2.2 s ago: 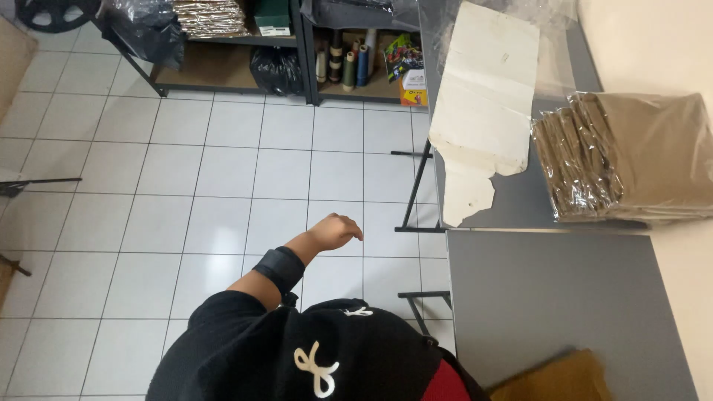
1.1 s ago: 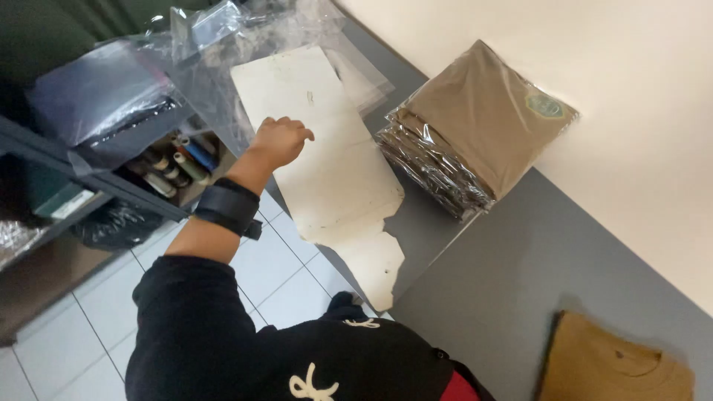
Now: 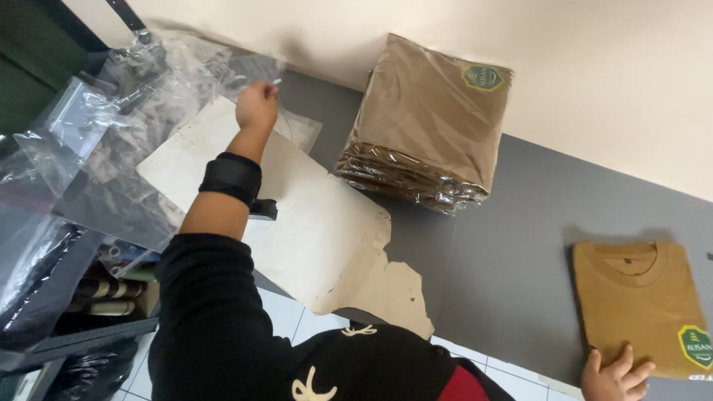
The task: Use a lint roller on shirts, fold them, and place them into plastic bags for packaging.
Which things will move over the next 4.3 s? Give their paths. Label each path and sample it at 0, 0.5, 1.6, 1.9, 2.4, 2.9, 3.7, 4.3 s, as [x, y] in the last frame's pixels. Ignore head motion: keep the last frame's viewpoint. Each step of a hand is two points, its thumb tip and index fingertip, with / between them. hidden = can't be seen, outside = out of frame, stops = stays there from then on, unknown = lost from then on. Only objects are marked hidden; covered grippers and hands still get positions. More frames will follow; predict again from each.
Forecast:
clear plastic bag: [221, 87] [246, 100] [468, 300] [468, 304] [480, 299] [486, 288] [540, 343] [553, 391]
left hand: [276, 88]/[273, 89] [234, 74]/[238, 70] [492, 342]/[506, 338] [520, 352]/[520, 321] [448, 359]/[446, 335] [423, 358]/[465, 340] [452, 332]/[437, 314] [461, 319]/[461, 305]
right hand: [594, 352]/[627, 353] [599, 372]/[643, 371] [620, 394]/[657, 387] [619, 397]/[656, 391] [628, 396]/[666, 391] outside/[551, 384] [625, 371]/[613, 349] outside

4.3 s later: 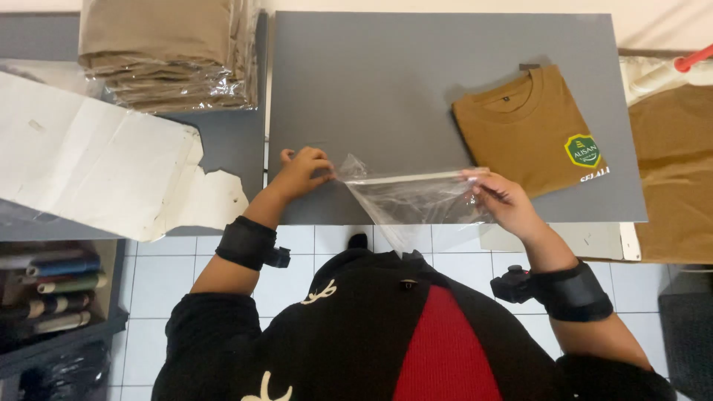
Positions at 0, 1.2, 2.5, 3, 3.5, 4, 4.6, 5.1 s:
folded brown T-shirt with green logo: [529, 133] [529, 133] [531, 142] [520, 172] [504, 188] [507, 202] [516, 192] [501, 185]
clear plastic bag: [407, 198] [381, 165] [375, 131] [385, 126] [398, 134] stops
left hand: [332, 182]/[331, 172] [335, 139]/[320, 124] [342, 198]/[333, 163] [355, 208]/[348, 169] [437, 246]/[456, 192] [483, 228]/[513, 215] [493, 218]/[507, 211] [485, 175]/[473, 178]
right hand: [476, 192]/[466, 177] [456, 206]/[459, 177] [524, 201]/[535, 174] [550, 227]/[543, 199] [575, 224]/[557, 212] [579, 226]/[565, 218] [591, 216]/[584, 202] [583, 178]/[579, 188]

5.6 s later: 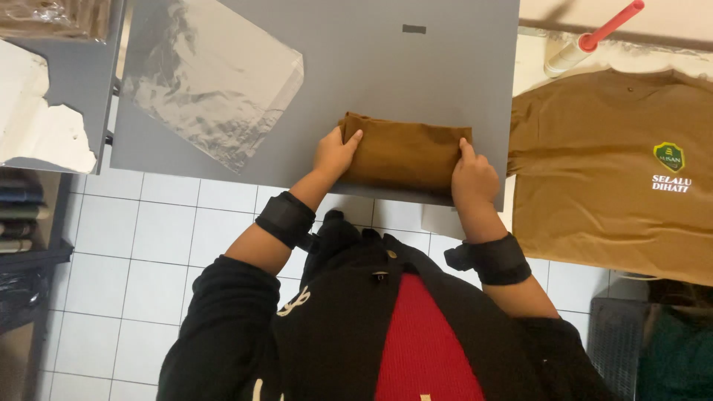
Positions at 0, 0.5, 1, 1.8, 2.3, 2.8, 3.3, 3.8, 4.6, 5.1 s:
folded brown T-shirt with green logo: [405, 156] [404, 159] [401, 166] [392, 174] [395, 179] [398, 177] [460, 152] [481, 153] [471, 155] [492, 182]
clear plastic bag: [214, 82] [214, 82] [214, 82] [214, 82] [214, 82] [214, 82] [225, 69] [308, 93] [331, 87] [348, 87]
left hand: [361, 133]/[349, 132] [363, 131]/[349, 121] [373, 142]/[347, 120] [371, 153]/[346, 139] [372, 162]/[352, 136] [377, 157]/[378, 137] [305, 166]/[291, 127] [312, 176]/[311, 166] [355, 156]/[363, 141] [354, 130]/[355, 126]
right hand: [463, 159]/[461, 143] [459, 164]/[442, 147] [451, 168]/[449, 161] [409, 170]/[420, 154] [409, 173]/[417, 156] [406, 177]/[396, 147] [467, 158]/[466, 141] [493, 153]/[494, 139] [488, 150]/[484, 138] [502, 189]/[503, 178]

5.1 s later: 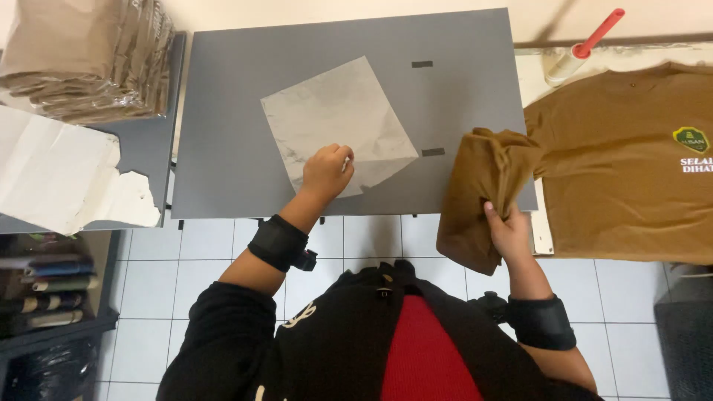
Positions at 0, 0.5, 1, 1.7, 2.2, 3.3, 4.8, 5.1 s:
folded brown T-shirt with green logo: [482, 198] [384, 211] [380, 201] [364, 184] [377, 171] [385, 174] [379, 169] [385, 178]
clear plastic bag: [338, 128] [317, 129] [297, 113] [273, 102] [317, 112] [333, 104] [276, 115] [273, 131]
left hand: [349, 164]/[349, 161] [346, 152]/[346, 151] [348, 146]/[348, 141] [347, 149]/[353, 135] [358, 156]/[372, 137] [350, 153]/[360, 132] [318, 193]/[324, 179] [334, 221]/[346, 213]
right hand: [492, 203]/[493, 194] [387, 220]/[389, 205] [376, 192]/[383, 181] [361, 175]/[369, 163] [376, 163]/[386, 160] [362, 175]/[358, 164] [375, 157]/[382, 131] [384, 151]/[380, 132]

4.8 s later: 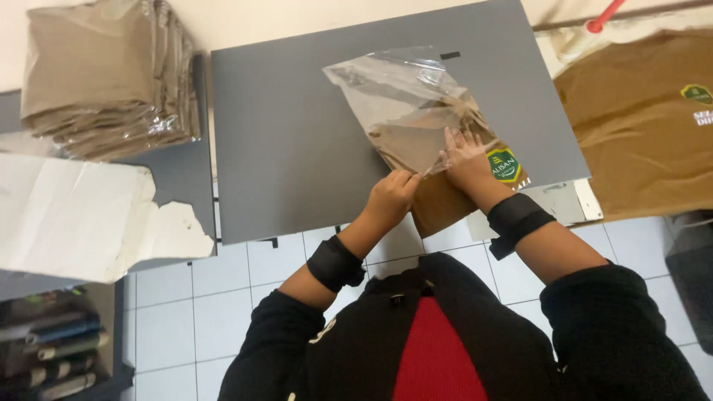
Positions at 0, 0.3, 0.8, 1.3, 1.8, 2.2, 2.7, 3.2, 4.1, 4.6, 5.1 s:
folded brown T-shirt with green logo: [446, 165] [447, 174] [457, 167] [452, 160] [440, 190] [433, 197] [434, 203] [445, 158] [458, 156] [459, 153] [459, 170]
clear plastic bag: [403, 109] [393, 128] [396, 130] [393, 112] [429, 135] [421, 137] [427, 150] [417, 128] [408, 155] [419, 154] [404, 185]
left hand: [410, 191]/[419, 177] [430, 219]/[442, 209] [428, 218]/[438, 180] [388, 185]/[400, 175] [405, 227]/[403, 203] [382, 202]/[362, 181] [382, 224]/[364, 207] [408, 185]/[401, 181] [498, 209]/[497, 194] [411, 125]/[407, 123] [394, 131]/[387, 125]
right hand: [442, 153]/[448, 127] [447, 147]/[440, 128] [433, 143]/[435, 103] [484, 167]/[477, 139] [503, 189]/[498, 172] [485, 187]/[488, 180] [490, 227]/[494, 207] [513, 127]/[508, 112] [485, 137]/[469, 118] [473, 102]/[471, 97] [483, 104]/[489, 101]

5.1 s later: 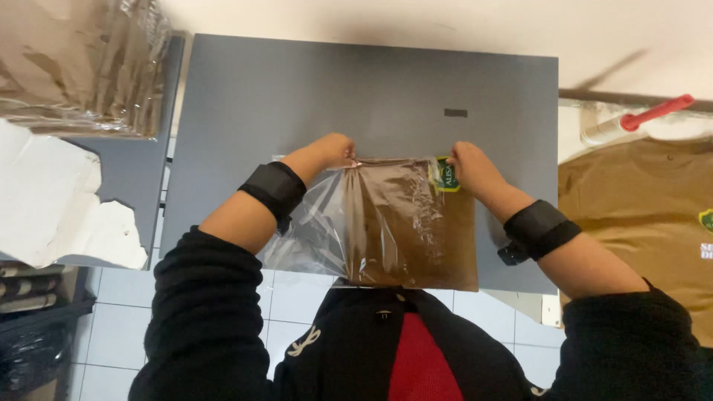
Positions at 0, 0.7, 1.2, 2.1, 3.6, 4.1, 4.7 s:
folded brown T-shirt with green logo: [410, 223] [412, 221] [416, 221] [399, 223] [374, 257] [368, 262] [369, 260]
clear plastic bag: [354, 223] [358, 218] [359, 218] [340, 190] [376, 203] stops
left hand: [354, 165]/[350, 155] [356, 163]/[353, 154] [354, 164]/[352, 156] [421, 154]/[433, 145] [312, 266]/[313, 255] [313, 260]/[318, 255] [321, 253]/[322, 246]
right hand: [448, 160]/[456, 156] [459, 162]/[463, 158] [463, 159]/[467, 159] [450, 276]/[454, 275] [426, 277]/[434, 266] [417, 298]/[416, 292] [423, 277]/[434, 270]

